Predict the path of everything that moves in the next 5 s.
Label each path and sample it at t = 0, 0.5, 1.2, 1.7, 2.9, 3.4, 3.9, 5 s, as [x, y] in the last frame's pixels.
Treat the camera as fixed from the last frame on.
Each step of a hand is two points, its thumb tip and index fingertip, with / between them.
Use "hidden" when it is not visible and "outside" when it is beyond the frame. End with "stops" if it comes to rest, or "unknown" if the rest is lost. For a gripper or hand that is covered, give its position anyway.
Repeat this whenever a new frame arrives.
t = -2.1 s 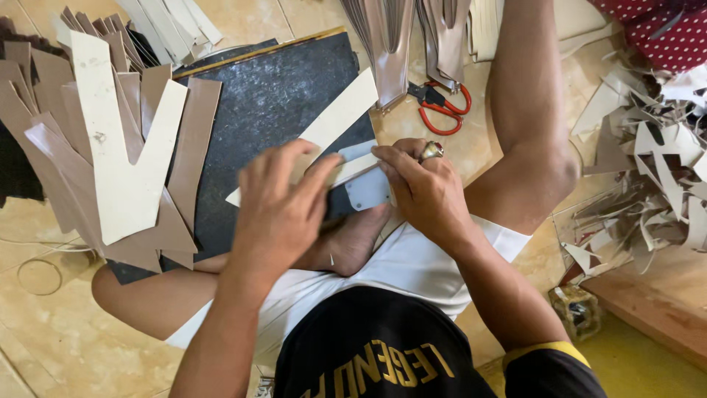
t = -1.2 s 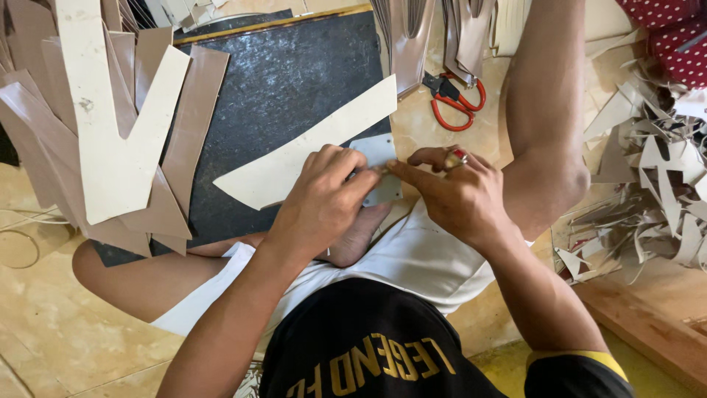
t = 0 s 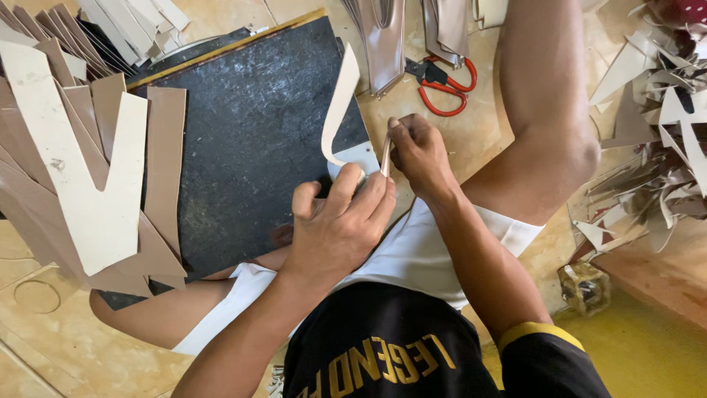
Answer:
V-shaped cream and tan leather piece: [334, 155] [353, 186] [351, 202] [358, 202] [391, 149] [394, 137] [398, 114] [270, 202]
left hand: [380, 193]/[384, 183] [359, 210]/[365, 191] [349, 200]/[339, 178] [355, 204]/[342, 176] [367, 207]/[368, 182] [372, 207]/[367, 187] [378, 201]/[373, 183] [243, 198]/[163, 167]
right hand: [393, 119]/[392, 134] [382, 170]/[385, 161] [392, 202]/[358, 185] [382, 193]/[364, 180] [396, 174]/[397, 168] [387, 148]/[385, 151] [392, 119]/[387, 119] [360, 185]/[366, 153]

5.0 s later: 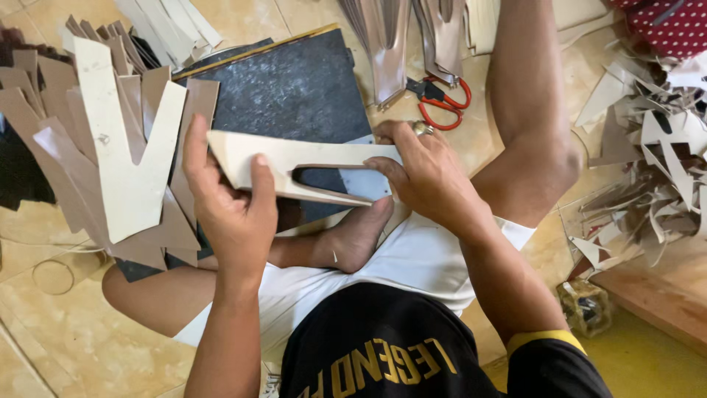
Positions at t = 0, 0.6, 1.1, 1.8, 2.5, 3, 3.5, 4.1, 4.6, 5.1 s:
V-shaped cream and tan leather piece: [289, 164] [250, 193] [253, 192] [286, 201] [384, 176] [404, 166] [428, 143] [520, 57] [462, 10] [458, 31]
V-shaped cream leather piece with smudge: [129, 168] [129, 168] [129, 168] [129, 168] [129, 168] [129, 168] [129, 168] [129, 168] [129, 168] [157, 162]
left hand: [266, 155]/[202, 114] [358, 180]/[358, 151] [352, 185]/[362, 166] [379, 174]/[374, 158] [386, 168]/[375, 162] [390, 166]/[378, 166] [395, 177]/[397, 153] [378, 169]/[380, 149] [378, 164]/[383, 149] [185, 175]/[116, 155]
right hand: [371, 161]/[379, 129] [382, 155]/[374, 142] [407, 169]/[382, 158] [395, 127]/[394, 143] [393, 107]/[394, 123] [404, 101]/[411, 114] [445, 90]/[447, 102] [561, 22]/[523, 28] [432, 44]/[489, 4] [461, 104]/[486, 84]

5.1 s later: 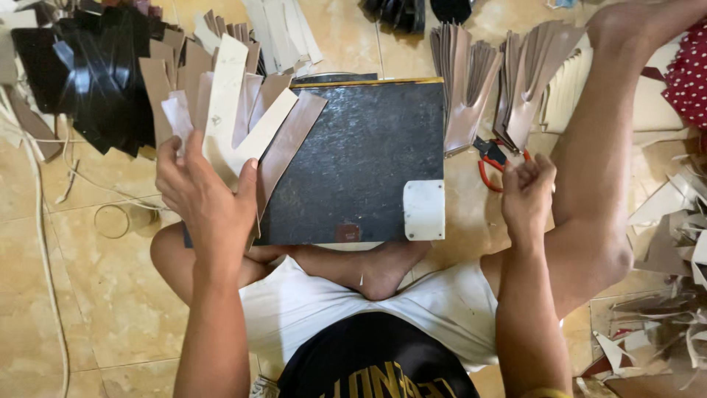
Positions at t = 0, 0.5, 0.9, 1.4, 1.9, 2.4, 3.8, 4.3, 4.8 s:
V-shaped cream leather piece with smudge: [232, 151] [298, 186] [393, 223] [407, 215] [414, 218] [423, 220] [484, 194] [460, 194] [340, 183]
left hand: [253, 169]/[206, 139] [309, 200]/[303, 169] [422, 310]/[424, 291] [410, 212]/[412, 192] [410, 207]/[414, 202] [406, 209]/[425, 198] [420, 209]/[430, 196] [451, 207]/[445, 171] [395, 222]/[401, 204]
right hand: [508, 164]/[535, 152] [447, 236]/[463, 207] [435, 210]/[437, 188] [436, 203]/[428, 191] [454, 205]/[452, 182] [448, 175]/[441, 190] [532, 177]/[523, 185] [444, 252]/[454, 240] [437, 202]/[435, 190]

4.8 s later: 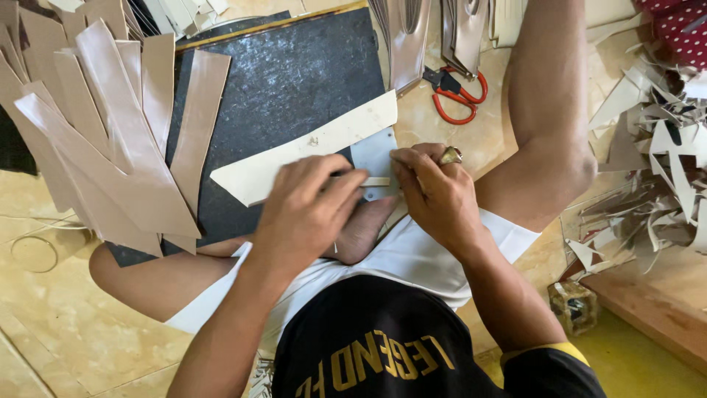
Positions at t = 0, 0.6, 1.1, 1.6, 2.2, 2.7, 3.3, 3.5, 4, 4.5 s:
V-shaped cream leather piece with smudge: [289, 164] [297, 170] [305, 172] [330, 150] [344, 137] [375, 145] [370, 170] [375, 174] [374, 174] [398, 178]
left hand: [358, 196]/[361, 176] [377, 200]/[381, 173] [383, 194]/[387, 162] [385, 174]/[386, 159] [393, 167]/[396, 161] [402, 181]/[407, 165] [380, 193]/[360, 140] [385, 195]/[370, 144] [346, 158]/[376, 138] [373, 189]/[370, 171]
right hand: [400, 165]/[395, 152] [405, 178]/[396, 164] [417, 151]/[412, 147] [404, 132]/[401, 149] [402, 120]/[398, 136] [431, 112]/[416, 124] [396, 174]/[393, 145] [392, 175]/[385, 155] [405, 185]/[398, 153] [404, 163]/[403, 153]

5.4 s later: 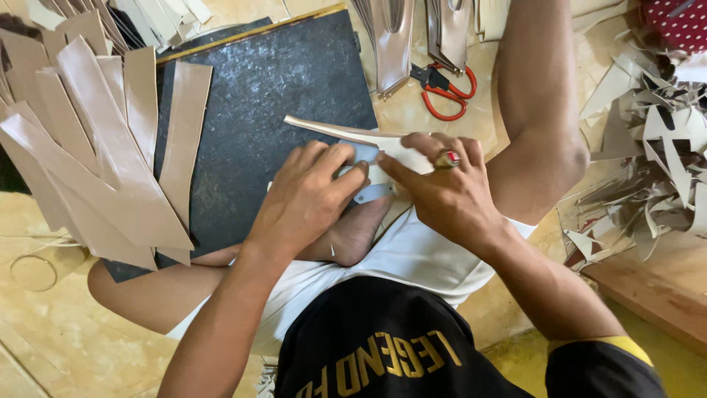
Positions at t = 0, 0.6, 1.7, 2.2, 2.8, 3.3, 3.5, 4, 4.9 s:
V-shaped cream leather piece with smudge: [395, 153] [404, 135] [459, 110] [301, 169] [257, 193] [268, 206] [283, 231] [369, 197] [405, 175]
left hand: [352, 188]/[357, 177] [383, 178]/[380, 168] [401, 191]/[402, 165] [282, 174]/[208, 132] [362, 183]/[359, 159] [364, 190]/[368, 175] [382, 186]/[381, 169] [386, 182]/[378, 169] [395, 179]/[380, 180]
right hand: [408, 179]/[394, 156] [397, 145]/[392, 144] [476, 102]/[470, 99] [385, 173]/[394, 144] [385, 165]/[378, 154] [407, 165]/[396, 149] [394, 144]/[395, 153] [402, 124]/[400, 140] [418, 107]/[418, 125]

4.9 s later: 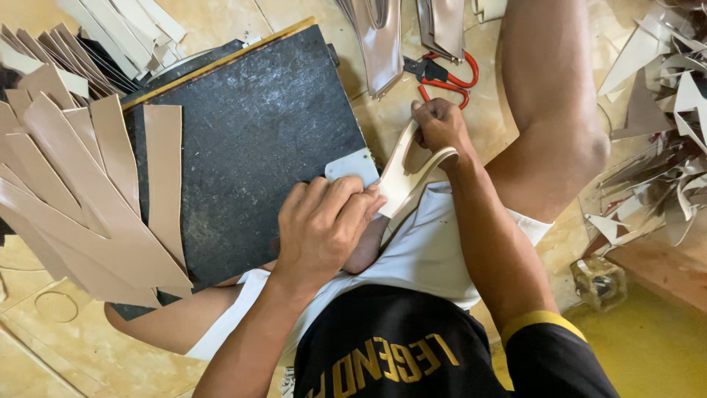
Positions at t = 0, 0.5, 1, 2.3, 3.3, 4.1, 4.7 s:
V-shaped cream leather piece with smudge: [404, 177] [449, 151] [507, 218] outside hidden hidden hidden
V-shaped glossy tan leather piece: [114, 241] [114, 241] [114, 241] [105, 220] [353, 215] [375, 209] [390, 206]
left hand: [383, 201]/[366, 205] [390, 217]/[391, 187] [461, 235]/[481, 192] [104, 231]/[90, 227] [346, 229]/[329, 195] [357, 209]/[358, 203] [352, 213]/[364, 203]
right hand: [413, 101]/[415, 120] [536, 75]/[523, 85] [552, 275]/[534, 204] [469, 101]/[472, 92] [363, 195]/[363, 177] [399, 177]/[388, 156] [388, 144]/[394, 158]

